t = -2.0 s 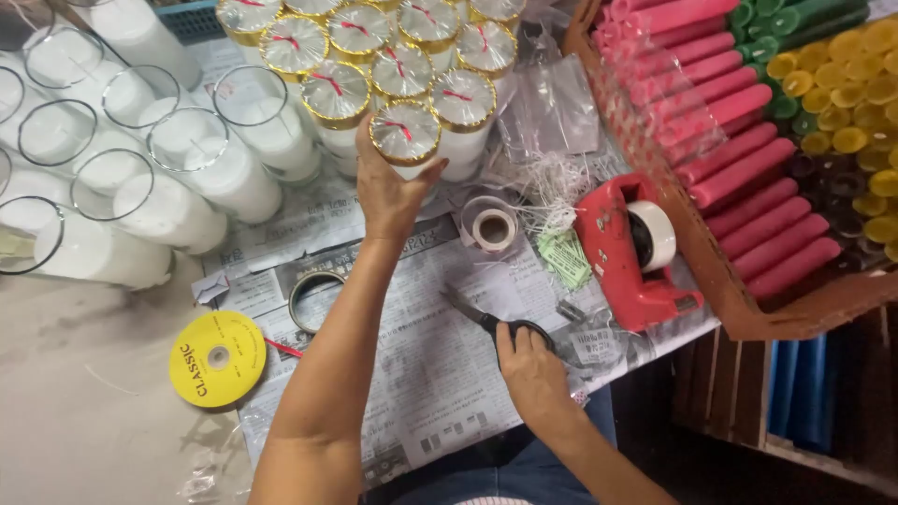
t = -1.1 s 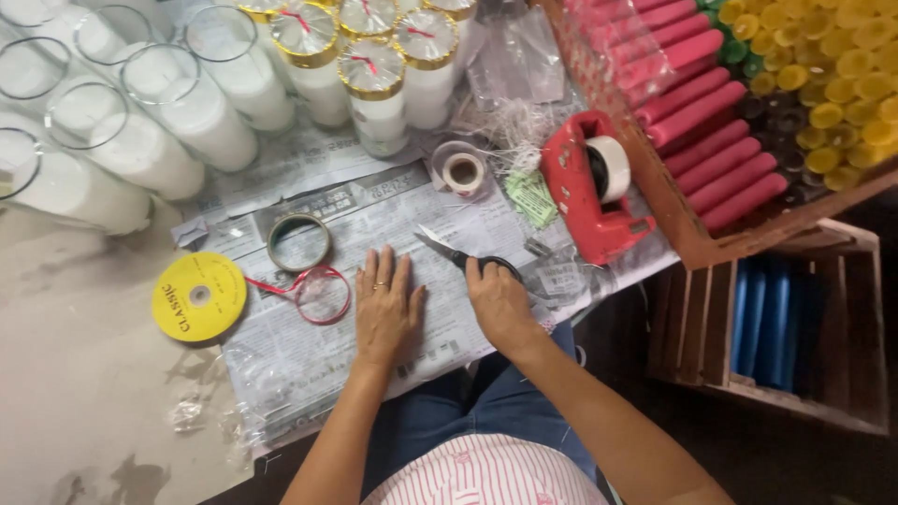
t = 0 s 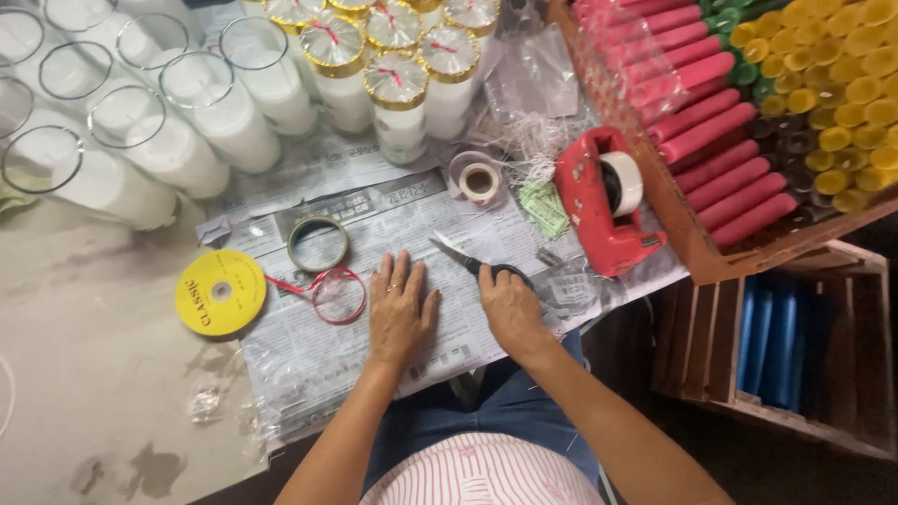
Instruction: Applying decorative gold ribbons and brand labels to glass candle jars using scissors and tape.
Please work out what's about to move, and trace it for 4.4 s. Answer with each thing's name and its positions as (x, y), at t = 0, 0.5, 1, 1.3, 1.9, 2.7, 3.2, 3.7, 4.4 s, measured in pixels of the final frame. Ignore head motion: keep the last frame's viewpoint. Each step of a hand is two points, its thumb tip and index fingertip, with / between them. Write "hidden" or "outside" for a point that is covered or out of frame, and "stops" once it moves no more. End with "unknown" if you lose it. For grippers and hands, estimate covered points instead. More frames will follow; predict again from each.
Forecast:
left hand: (438, 292)/(421, 264) (437, 291)/(420, 263) (434, 291)/(417, 262) (394, 294)/(389, 285) (304, 413)/(315, 407) (274, 155)/(229, 149) (302, 156)/(267, 145) (323, 189)/(294, 166) (324, 187)/(296, 166)
right hand: (498, 290)/(488, 268) (498, 290)/(485, 268) (499, 296)/(483, 270) (498, 297)/(484, 271) (498, 298)/(485, 270) (444, 280)/(454, 239) (454, 274)/(455, 244) stops

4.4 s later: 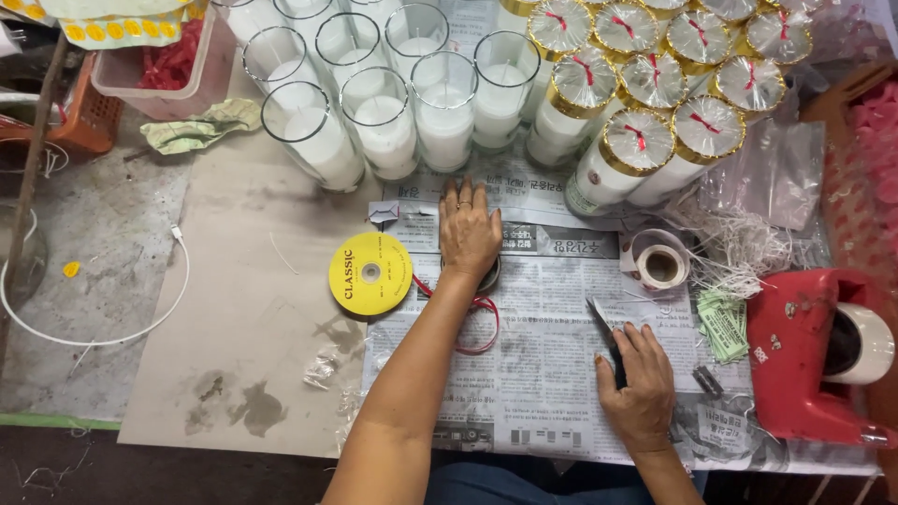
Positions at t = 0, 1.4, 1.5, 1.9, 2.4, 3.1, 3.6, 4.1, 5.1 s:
glass jar with white candle: (501, 88) (507, 92) (507, 95) (533, 165) (588, 306) (589, 319) (589, 319) (589, 319) (590, 389)
black-handled scissors: (613, 345) (613, 345) (613, 345) (613, 345) (613, 345) (613, 345) (632, 372) (674, 381) (668, 369)
small metal wick cutter: (707, 382) (707, 382) (707, 382) (707, 382) (709, 382) (711, 382) (718, 398) (725, 451) (676, 448)
left hand: (498, 211)/(481, 182) (518, 90)/(514, 86) (512, 93)/(512, 93) (553, 168)/(531, 163) (608, 349)/(595, 338) (519, 416)/(524, 412) (635, 417)/(622, 360) (661, 453)/(668, 406) (572, 334)/(599, 353)
right hand: (602, 357)/(616, 331) (604, 361)/(620, 334) (604, 363)/(621, 334) (607, 362)/(619, 336) (702, 394)/(704, 373) (701, 390)/(711, 376) (710, 407)/(721, 385) (725, 455)/(727, 439) (678, 454)/(675, 447)

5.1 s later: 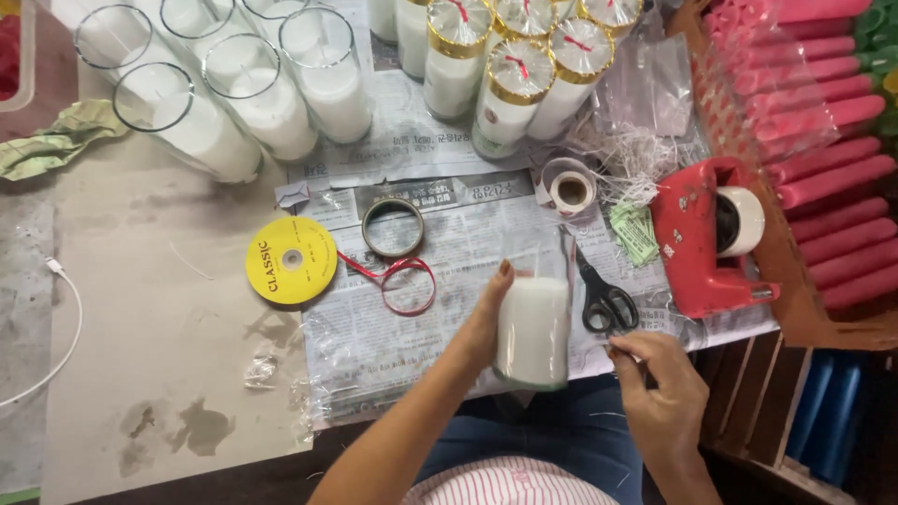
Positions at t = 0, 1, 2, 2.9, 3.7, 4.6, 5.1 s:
glass jar with white candle: (535, 316) (542, 363) (541, 315) stops
small metal wick cutter: (613, 341) (617, 312) (599, 300) (600, 302) (601, 304) (591, 309) (590, 310)
left hand: (506, 267)/(538, 282) (502, 317)/(581, 337) (542, 348)/(561, 280) stops
right hand: (617, 347)/(614, 341) (616, 320)/(618, 305) (608, 297)/(604, 303) (614, 301)/(611, 310) (610, 301)/(611, 308) (594, 300)/(603, 314) (587, 307)/(602, 317)

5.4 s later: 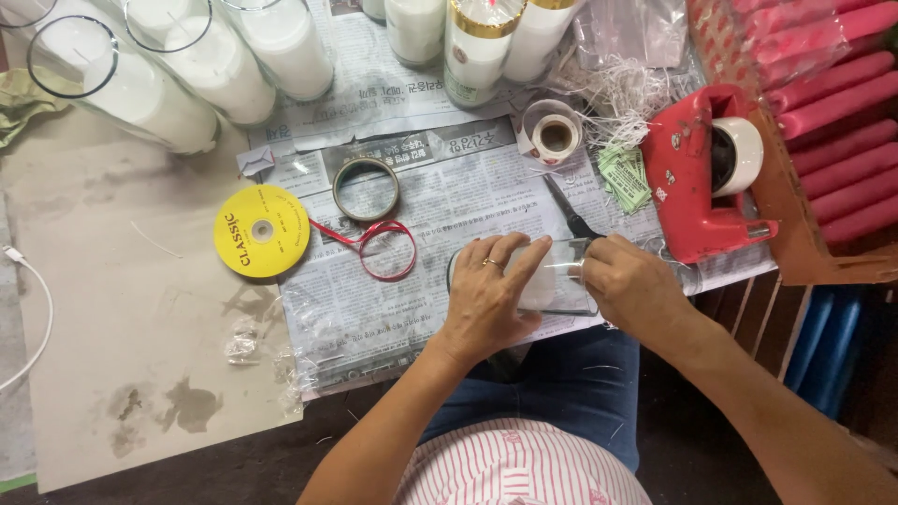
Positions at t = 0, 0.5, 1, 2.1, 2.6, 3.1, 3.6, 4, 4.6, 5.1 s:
glass jar with white candle: (528, 278) (527, 275) (532, 279) (548, 202) (541, 232) (511, 227) (500, 228) stops
small metal wick cutter: (575, 269) (583, 265) (616, 284) (859, 404) (738, 323) (672, 265) (621, 222) stops
left hand: (528, 307)/(548, 239) (528, 307)/(548, 237) (527, 305)/(547, 244) (529, 251)/(501, 156) (552, 272)/(500, 195) (528, 271)/(471, 191) (484, 277)/(446, 212) (464, 301)/(443, 252) (467, 300)/(444, 250) (467, 301)/(453, 256)
right hand: (578, 270)/(588, 278) (585, 266)/(587, 265) (626, 288)/(621, 283) (877, 419)/(881, 413) (752, 332)/(754, 324) (646, 225)/(646, 213) (671, 259)/(672, 256) (568, 262)/(558, 252) (574, 155)/(569, 148) (641, 190)/(640, 185)

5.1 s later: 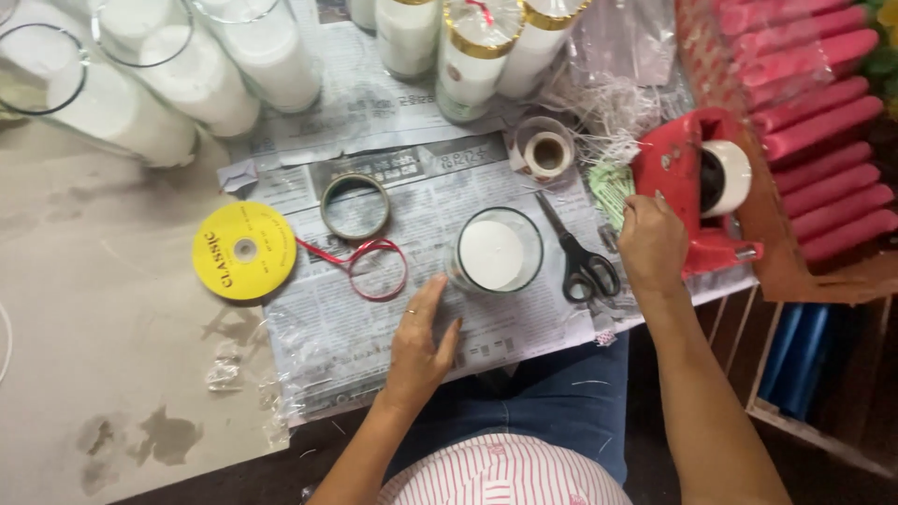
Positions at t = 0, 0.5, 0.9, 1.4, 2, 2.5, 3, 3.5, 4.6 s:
green paper brand label: hidden hidden hidden hidden (632, 198) (584, 295) (644, 282) (658, 319) (609, 335)
green paper brand label: hidden hidden hidden hidden hidden (572, 298) (594, 283) (614, 202) (614, 202)
left hand: (458, 322)/(444, 276) (459, 321)/(448, 279) (459, 321)/(449, 282) (458, 322)/(450, 285) (460, 323)/(455, 288) (568, 301)/(568, 292) (584, 276)/(586, 277) (648, 268)/(642, 244) (514, 296)/(473, 220)
right hand: (628, 206)/(627, 201) (613, 209)/(619, 183) (627, 198)/(622, 196) (632, 191)/(630, 185) (630, 194)/(624, 189) (589, 305)/(583, 294) (658, 282)/(652, 275) (674, 322)/(672, 316) (629, 338)/(631, 332)

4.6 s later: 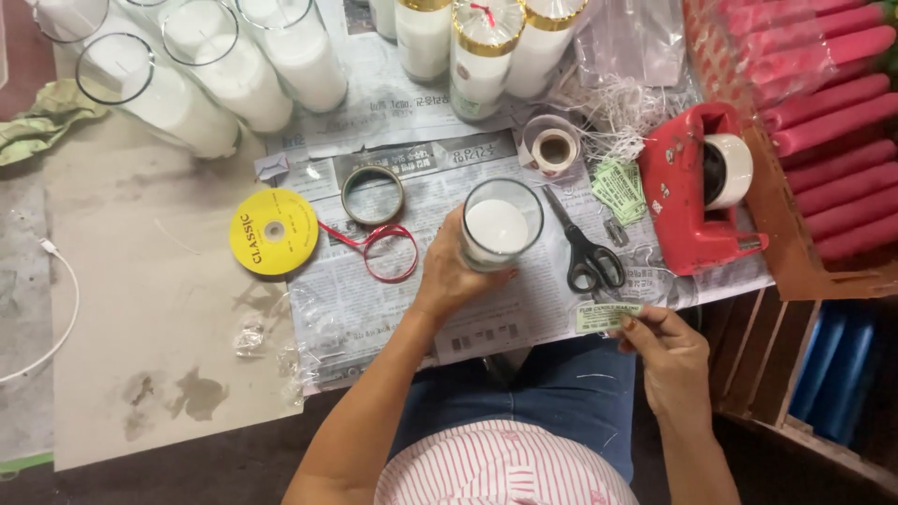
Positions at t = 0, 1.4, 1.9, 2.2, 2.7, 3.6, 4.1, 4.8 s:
glass jar with white candle: (498, 226) (510, 251) (501, 254) (500, 255) (508, 258) (519, 259) (516, 270) (521, 270)
green paper brand label: (608, 317) (522, 284) (508, 291) (502, 293) (509, 296) (522, 297) (521, 306) (525, 309)
strip of clear tape: hidden hidden hidden hidden (737, 222) (642, 300) (533, 298) (569, 300)
left hand: (511, 270)/(475, 200) (528, 293)/(504, 243) (516, 294)/(493, 250) (517, 299)/(493, 252) (518, 300)/(495, 246) (529, 300)/(503, 245) (537, 314)/(505, 255) (533, 317)/(507, 263)
right hand: (627, 320)/(629, 314) (535, 290)/(544, 301) (573, 287)/(574, 281) (767, 239)/(774, 230) (750, 231)/(747, 223) (665, 293)/(650, 293) (547, 301)/(561, 307) (595, 299)/(596, 301)

